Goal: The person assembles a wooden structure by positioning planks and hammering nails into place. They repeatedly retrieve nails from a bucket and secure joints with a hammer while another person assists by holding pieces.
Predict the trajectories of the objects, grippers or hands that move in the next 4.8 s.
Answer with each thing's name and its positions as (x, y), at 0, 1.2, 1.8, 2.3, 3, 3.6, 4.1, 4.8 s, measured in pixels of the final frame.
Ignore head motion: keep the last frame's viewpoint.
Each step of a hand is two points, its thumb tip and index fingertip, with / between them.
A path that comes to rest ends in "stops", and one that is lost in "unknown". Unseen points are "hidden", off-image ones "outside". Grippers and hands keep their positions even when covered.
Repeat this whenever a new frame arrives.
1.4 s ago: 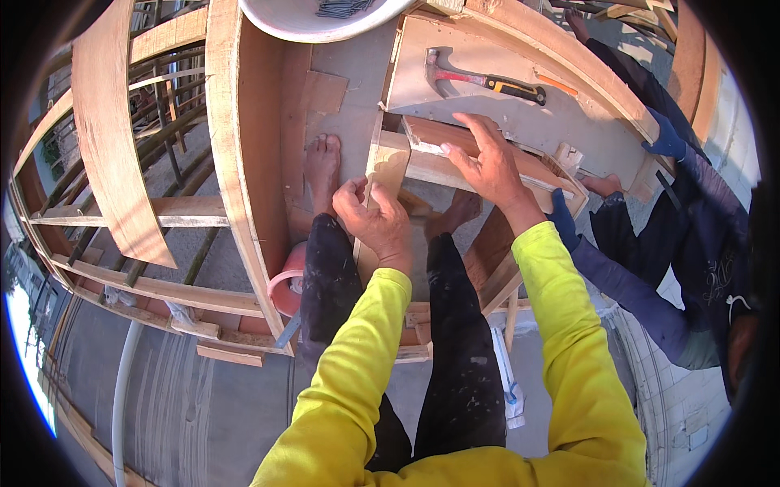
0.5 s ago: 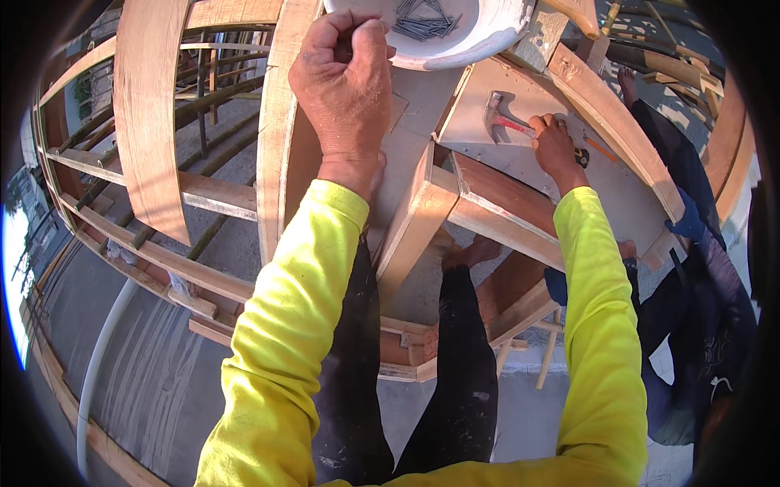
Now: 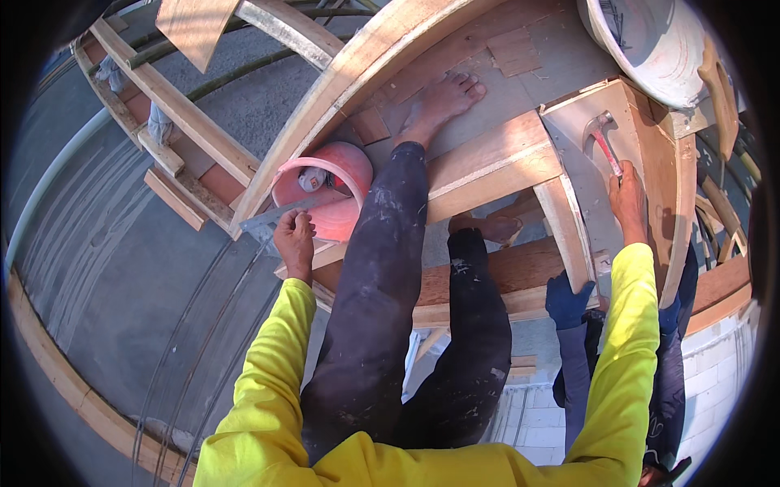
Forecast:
red claw hammer with black and yellow grip: (613, 164) (636, 203) (639, 226) (645, 249) (625, 267) (547, 311) (552, 308) (587, 244)
steel nail: hidden hidden hidden hidden hidden (510, 285) (528, 275) (505, 158)
left hand: (303, 211)/(307, 209) (350, 185)/(361, 187) (353, 161)/(350, 149) (326, 179)/(324, 177) (299, 198)/(300, 197) (515, 294)/(513, 295) (525, 278)/(530, 281) (519, 174)/(518, 177)
right hand: (612, 175)/(618, 164) (631, 214)/(634, 208) (632, 237)/(635, 236) (634, 258)/(639, 251) (607, 284)/(614, 282) (518, 310)/(524, 311) (536, 299)/(538, 301) (564, 253)/(573, 237)

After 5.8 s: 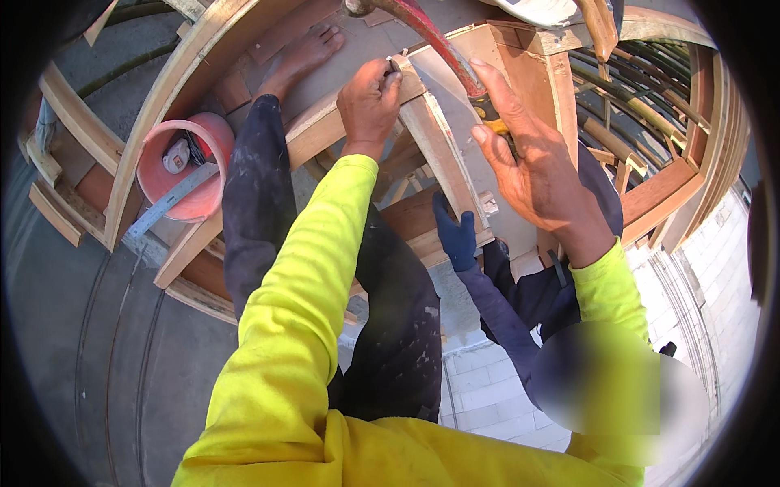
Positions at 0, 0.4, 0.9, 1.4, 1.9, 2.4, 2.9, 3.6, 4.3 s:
red claw hammer with black and yellow grip: (473, 88) (464, 93) (466, 78) (476, 54) (467, 74) (481, 24) (476, 43) outside outside
left hand: (398, 77)/(391, 70) (400, 78)/(394, 69) (399, 76)/(392, 71) (406, 75)/(397, 73) (406, 78)/(396, 74) (433, 141)/(411, 123) (435, 140)/(424, 127) stops
right hand: (480, 136)/(471, 70) (485, 127)/(470, 61) (485, 124)/(472, 58) (484, 119)/(469, 49) (491, 112)/(475, 48) (491, 88)/(490, 11) (498, 82)/(489, 9) (508, 65)/outside (494, 40)/outside

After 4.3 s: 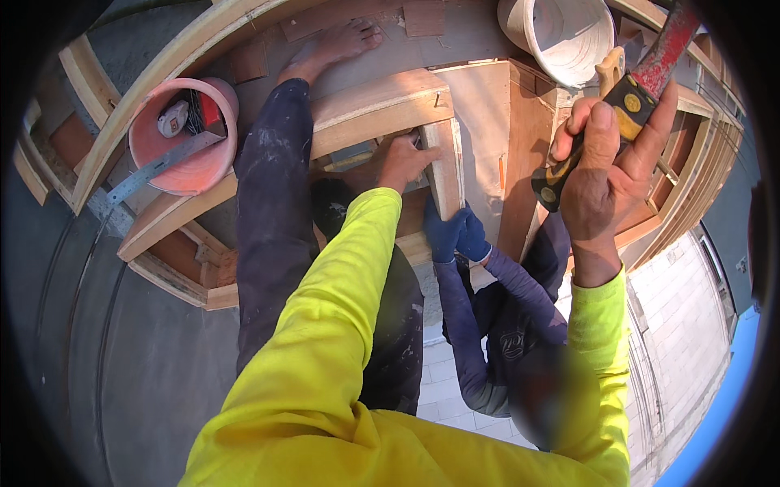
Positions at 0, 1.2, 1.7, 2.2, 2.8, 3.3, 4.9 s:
red claw hammer with black and yellow grip: (646, 80) (520, 130) (492, 129) (615, 120) (486, 171) (453, 194) (367, 188)
left hand: (436, 156)/(425, 141) (439, 151)/(429, 136) (434, 151)/(424, 133) (433, 154)/(425, 139) (431, 159)/(421, 140) (425, 180)/(419, 165) (413, 59)/(401, 69)
right hand: (558, 121)/(584, 65) (513, 175)/(521, 132) (504, 165)/(508, 113) (526, 169)/(557, 119) (487, 198)/(494, 163) (456, 224)/(465, 189) (360, 198)/(340, 196)

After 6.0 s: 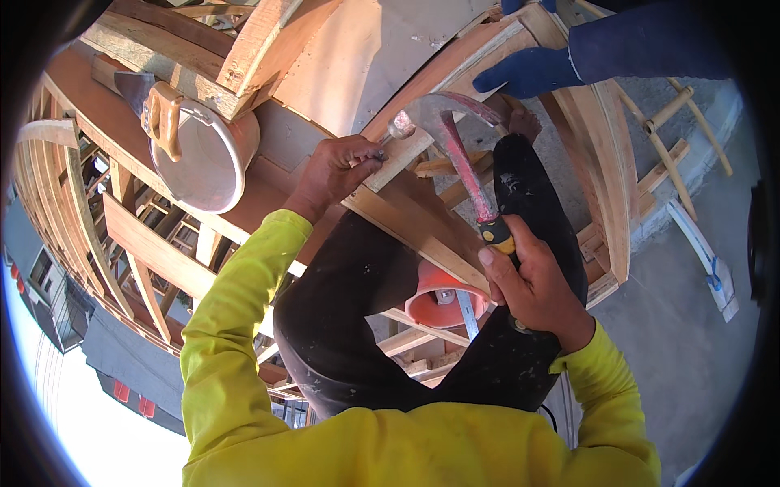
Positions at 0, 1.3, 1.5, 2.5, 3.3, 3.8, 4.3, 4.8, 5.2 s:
red claw hammer with black and yellow grip: (484, 207) (442, 268) (438, 266) (436, 249) (492, 231) (447, 243) (460, 236) (552, 259) (564, 264)
steel nail: (383, 145) (390, 159) (391, 158) (387, 155) (390, 158) (394, 161) (385, 167) stops
left hand: (375, 163)/(380, 154) (384, 165)/(390, 160) (385, 163)/(391, 157) (384, 161)/(390, 157) (388, 161)/(394, 153) (386, 163)/(391, 156) (389, 180)/(358, 138) (367, 170)/(360, 139) (339, 162)/(353, 135)
right hand: (484, 255)/(480, 231) (429, 299)/(451, 257) (424, 297)/(448, 257) (441, 273)/(463, 233) (460, 269)/(488, 227) (448, 269)/(468, 228) (454, 267)/(476, 226) (493, 272)/(531, 225) (493, 273)/(534, 231)

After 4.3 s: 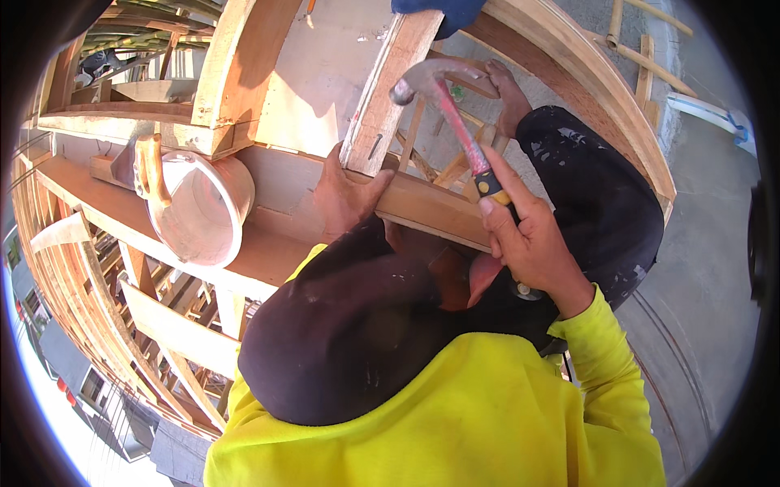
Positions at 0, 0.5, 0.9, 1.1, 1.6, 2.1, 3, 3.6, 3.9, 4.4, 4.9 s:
red claw hammer with black and yellow grip: (478, 163) (581, 99) (595, 91) (467, 163) (613, 99) (467, 182) (443, 185) (551, 190) (664, 131) (447, 208) (448, 193)
left hand: (390, 173)/(344, 145) (363, 169)/(345, 144) (330, 170)/(335, 141) (327, 169)/(335, 140) (325, 166)/(336, 138) (338, 167)/(358, 142) (316, 172)/(338, 146) (319, 172)/(335, 144) (311, 175)/(323, 144) (313, 169)/(294, 141) (317, 180)/(291, 154)
right hand: (490, 203)/(490, 147) (530, 156)/(536, 89) (532, 159)/(543, 90) (480, 199)/(476, 142) (559, 153)/(558, 93) (506, 206)/(505, 161) (462, 208)/(457, 160) (503, 208)/(518, 151) (540, 192)/(562, 120) (456, 233)/(459, 192) (456, 216)/(458, 168)

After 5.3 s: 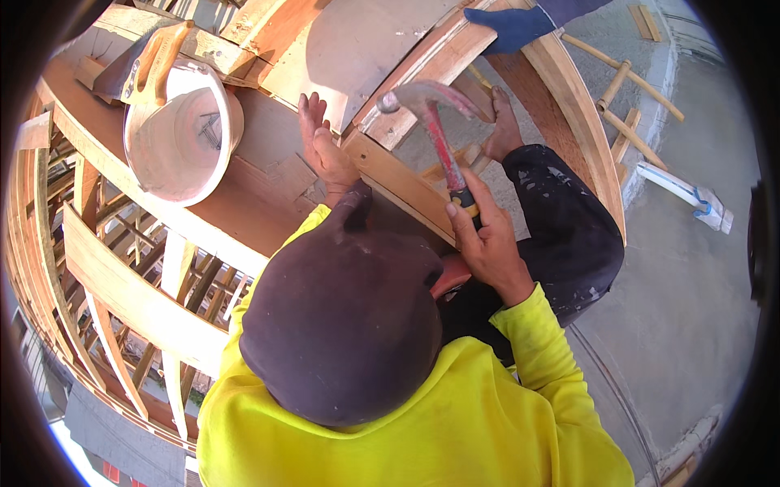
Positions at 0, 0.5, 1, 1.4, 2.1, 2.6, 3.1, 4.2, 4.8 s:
red claw hammer with black and yellow grip: (455, 180) (617, 165) (513, 203) (515, 204) (490, 146) (475, 118) (501, 96) (514, 77) (525, 72)
left hand: (324, 139)/(302, 105) (323, 128)/(302, 95) (369, 127)/(367, 100) (353, 77)/(350, 50) (465, 83)/(447, 34) (468, 81)/(450, 33) (461, 82)/(447, 30) (465, 80)/(449, 31) (459, 82)/(441, 30)
right hand: (461, 207)/(470, 166) (510, 189)/(515, 147) (498, 230)/(497, 207) (508, 216)/(503, 212) (477, 70)/(464, 72) (485, 102)/(479, 97) (510, 102)/(505, 94) (499, 90)/(527, 68) (510, 85)/(538, 64)

